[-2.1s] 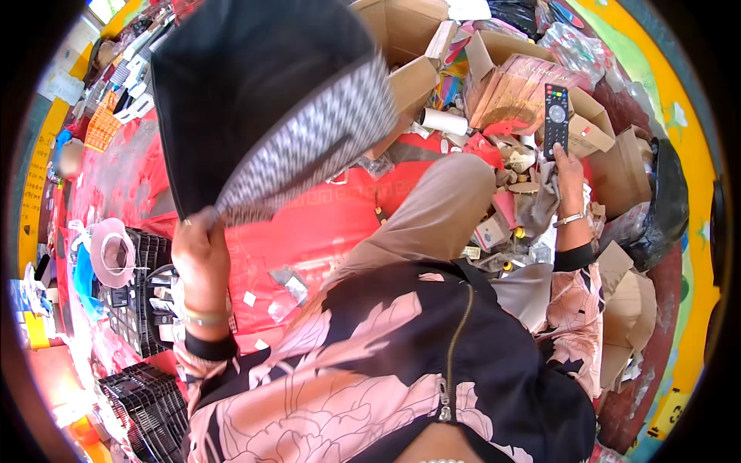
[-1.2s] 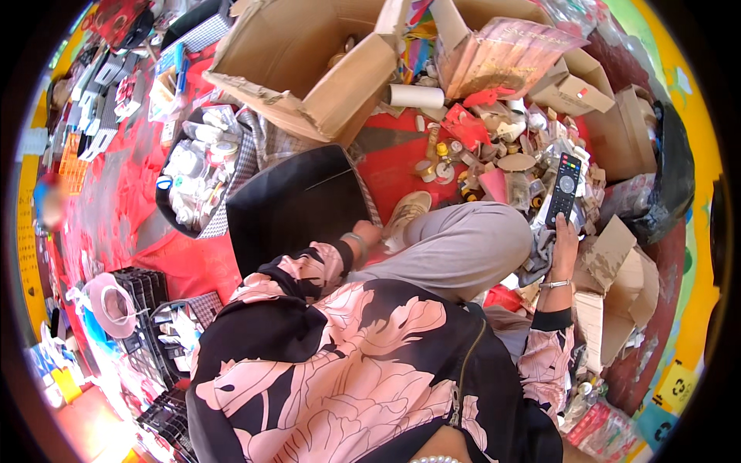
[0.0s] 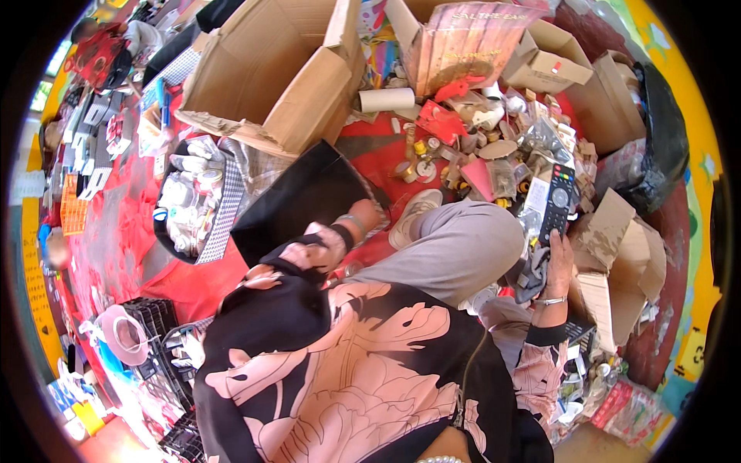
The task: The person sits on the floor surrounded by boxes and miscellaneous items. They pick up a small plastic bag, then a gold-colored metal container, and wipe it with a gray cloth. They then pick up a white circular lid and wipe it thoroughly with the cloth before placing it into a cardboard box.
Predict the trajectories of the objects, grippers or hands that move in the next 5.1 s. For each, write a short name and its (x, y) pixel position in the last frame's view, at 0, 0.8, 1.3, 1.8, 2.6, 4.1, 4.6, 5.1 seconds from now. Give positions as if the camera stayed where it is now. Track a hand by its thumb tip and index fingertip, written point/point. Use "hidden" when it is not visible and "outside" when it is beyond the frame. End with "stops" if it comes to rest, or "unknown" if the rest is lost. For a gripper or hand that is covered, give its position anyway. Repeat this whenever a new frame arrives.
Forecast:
black fabric storage bin with checkered sides: (303, 199) (342, 166) (335, 182) (348, 188) (363, 197) (396, 185) stops
black remote control: (558, 203) (537, 195) (443, 213) (384, 193) hidden hidden hidden hidden
gray cloth: (534, 273) (512, 281) (457, 291) (392, 268) (590, 277) (598, 268) (605, 277) (543, 225)
clear plastic bag with square part and white card: hidden hidden hidden hidden (479, 214) (530, 210) (557, 234) (556, 216)
left hand: (377, 220)/(374, 216) (413, 199)/(407, 185) (344, 239)/(339, 240) (370, 194)/(378, 194) (383, 144)/(380, 140) (523, 192)/(532, 213) (557, 220)/(555, 214) (558, 200)/(571, 217)
right hand: (553, 232)/(548, 229) (534, 223)/(521, 231) (449, 235)/(442, 249) (380, 216)/(381, 225) (613, 284)/(609, 269) (625, 283)/(619, 262) (626, 300)/(628, 275) (537, 239)/(550, 218)

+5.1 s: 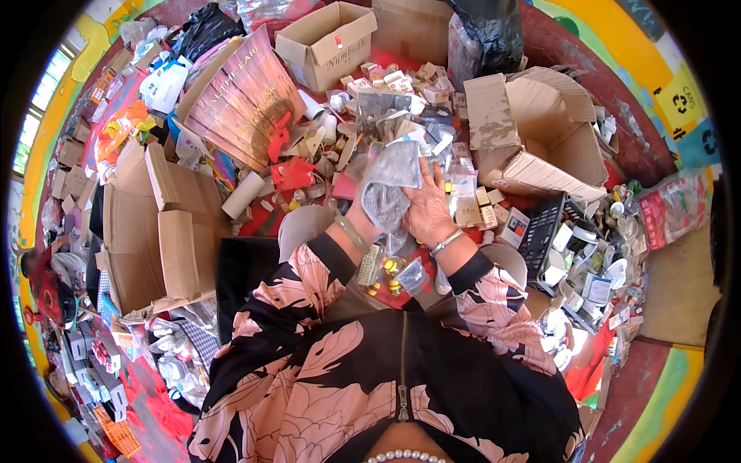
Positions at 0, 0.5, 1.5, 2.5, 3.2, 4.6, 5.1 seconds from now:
gray cloth: (391, 185) (439, 169) (414, 149) (407, 187) (430, 174) (422, 151) (392, 144)
clear plastic bag with square part and white card: (380, 174) (395, 176) (410, 197) (404, 225) (417, 219) (395, 169) (389, 186)
left hand: (375, 158)/(407, 155) (364, 149)/(399, 147) (395, 160)/(421, 169) (418, 213)/(422, 188) (421, 216)/(424, 205) (366, 154)/(383, 145) (373, 154)/(404, 157)
right hand: (397, 201)/(392, 175) (465, 144)/(446, 147) (429, 159)/(430, 149) (412, 200)/(417, 182) (435, 169)/(443, 180) (424, 147)/(406, 143) (390, 166)/(392, 157)

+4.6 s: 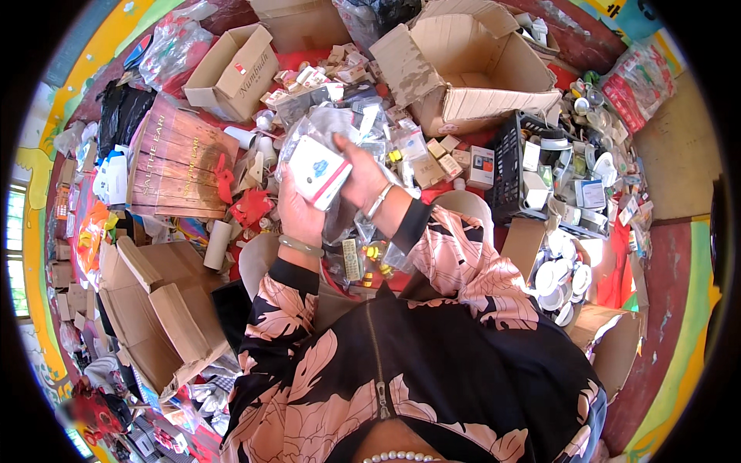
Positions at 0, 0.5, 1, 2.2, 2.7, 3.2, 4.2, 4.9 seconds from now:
gray cloth: (338, 139) (304, 147) (366, 140) (286, 211) (338, 159) (331, 187) (414, 216) (415, 213)
clear plastic bag with square part and white card: (316, 169) (315, 188) (321, 175) (280, 174) (283, 171) (349, 212) (319, 248) (286, 331)
left hand: (284, 168)/(299, 151) (289, 166)/(322, 153) (284, 165)/(321, 144) (250, 176)/(283, 147) (243, 169)/(273, 138) (364, 211)/(370, 189) (294, 265)/(309, 264) (266, 330)/(265, 335)
right hand: (338, 135)/(320, 139) (309, 169)/(312, 159) (382, 111)/(364, 113) (316, 213)/(299, 189) (348, 175)/(343, 152) (338, 191)/(328, 182) (416, 158)/(412, 168) (415, 159)/(408, 167)

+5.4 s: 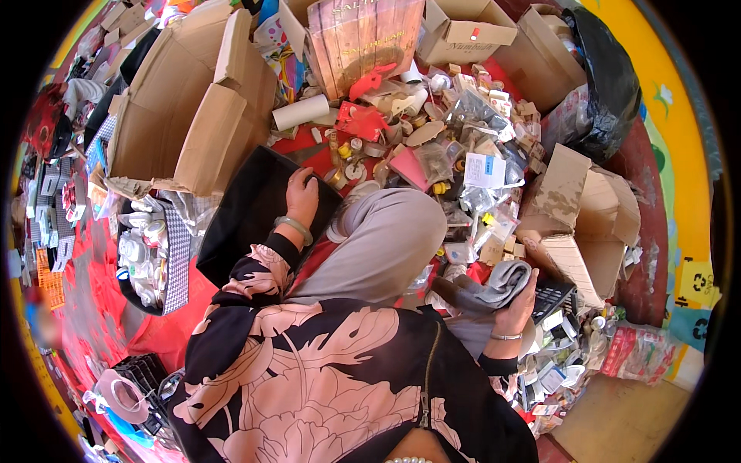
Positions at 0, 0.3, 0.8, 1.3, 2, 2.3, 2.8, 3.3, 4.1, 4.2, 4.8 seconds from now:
black fabric storage bin with checkered sides: (264, 211) (267, 209) (267, 205) (268, 192) stops
gray cloth: (492, 287) (491, 289) (492, 289) (485, 291) (485, 295) (485, 289) (482, 277) (489, 281) (504, 311) (505, 313) (500, 304)
yellow-green strip in clear plastic sleeve: (333, 148) (333, 148) (333, 148) (333, 148) (333, 148) (333, 148) (333, 148) (363, 122) (520, 277) (521, 278) (515, 273)
left hand: (312, 179)/(309, 170) (320, 186)/(319, 180) (322, 189)/(318, 183) (348, 184)/(345, 183) (363, 174)/(358, 175) (381, 170)/(377, 171) (334, 165)/(326, 163) (362, 135)/(367, 131) (503, 285)/(492, 282) (502, 285)/(492, 283) (503, 274)/(499, 275)
right hand: (536, 270)/(522, 261) (533, 271)/(520, 261) (532, 271)/(520, 261) (524, 270)/(510, 266) (525, 280)/(513, 276) (522, 272)/(510, 267) (521, 261)/(508, 263) (531, 266)/(517, 259) (531, 289)/(530, 277) (531, 290)/(529, 280) (535, 284)/(528, 269)

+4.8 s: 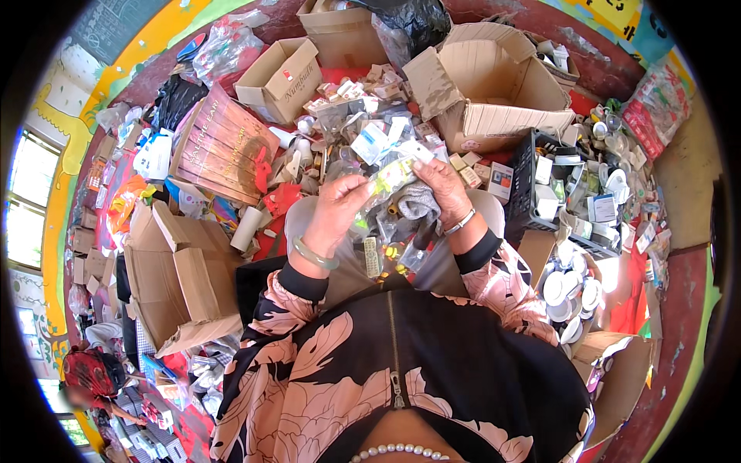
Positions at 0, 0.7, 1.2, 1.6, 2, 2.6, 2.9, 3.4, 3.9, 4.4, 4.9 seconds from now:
gray cloth: (415, 205) (424, 202) (431, 213) (426, 206) (422, 209) (420, 217) (419, 219) (412, 244) (420, 246) (436, 217) (408, 172)
yellow-green strip in clear plastic sleeve: (393, 176) (384, 176) (382, 187) (382, 177) (395, 191) (388, 200) (385, 210) (355, 188) (359, 200) (411, 188) hidden
left hand: (370, 186)/(374, 190) (344, 188)/(347, 179) (336, 192)/(347, 186) (345, 188)/(350, 171) (396, 206)/(397, 191) (390, 207)/(393, 194) (388, 209)/(394, 196) (354, 183)/(353, 169) (349, 193)/(345, 176) (226, 233)/(231, 228) (297, 216)/(294, 215)
right hand: (416, 164)/(404, 162) (424, 174)/(419, 164) (429, 187)/(424, 192) (424, 180)/(417, 175) (415, 174)/(411, 173) (406, 189)/(399, 183) (407, 185)/(401, 185) (384, 221)/(378, 214) (392, 229)/(398, 235) (411, 189)/(415, 194) (402, 128)/(399, 129)

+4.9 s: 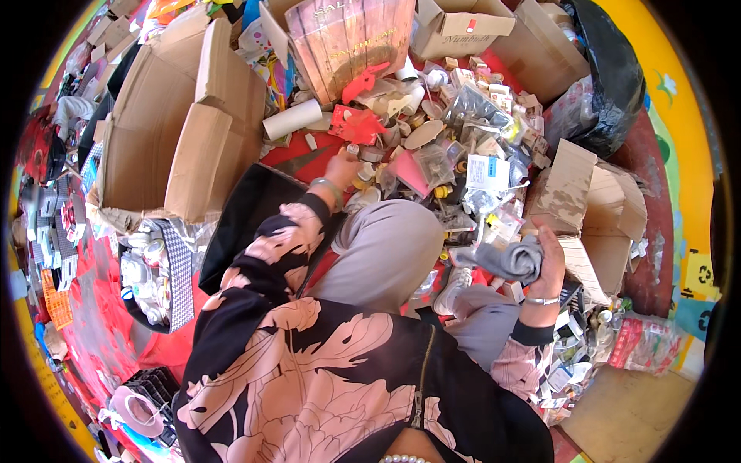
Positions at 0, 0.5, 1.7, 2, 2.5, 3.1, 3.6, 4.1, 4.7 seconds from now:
gray cloth: (507, 259) (516, 266) (487, 348) (509, 328) (520, 317) (509, 323) (530, 369) (481, 356) (500, 307)
round white lid with gold rim: (362, 176) (365, 179) (518, 309) (504, 320) (483, 335) (480, 333) (477, 318) (485, 318) (461, 303)
left hand: (362, 164)/(357, 158) (360, 177)/(361, 167) (487, 315)/(512, 289) (470, 307)/(487, 281) (472, 320)/(484, 287) (476, 325)/(491, 304) (469, 294)/(487, 282) (473, 290)/(490, 293) (461, 279)/(480, 284)
right hand: (544, 229)/(536, 219) (530, 273)/(534, 253) (474, 371)/(490, 346) (510, 333)/(529, 313) (526, 319)/(543, 312) (513, 326)/(526, 322) (572, 352)/(577, 337) (455, 359)/(471, 357) (469, 332)/(497, 311)

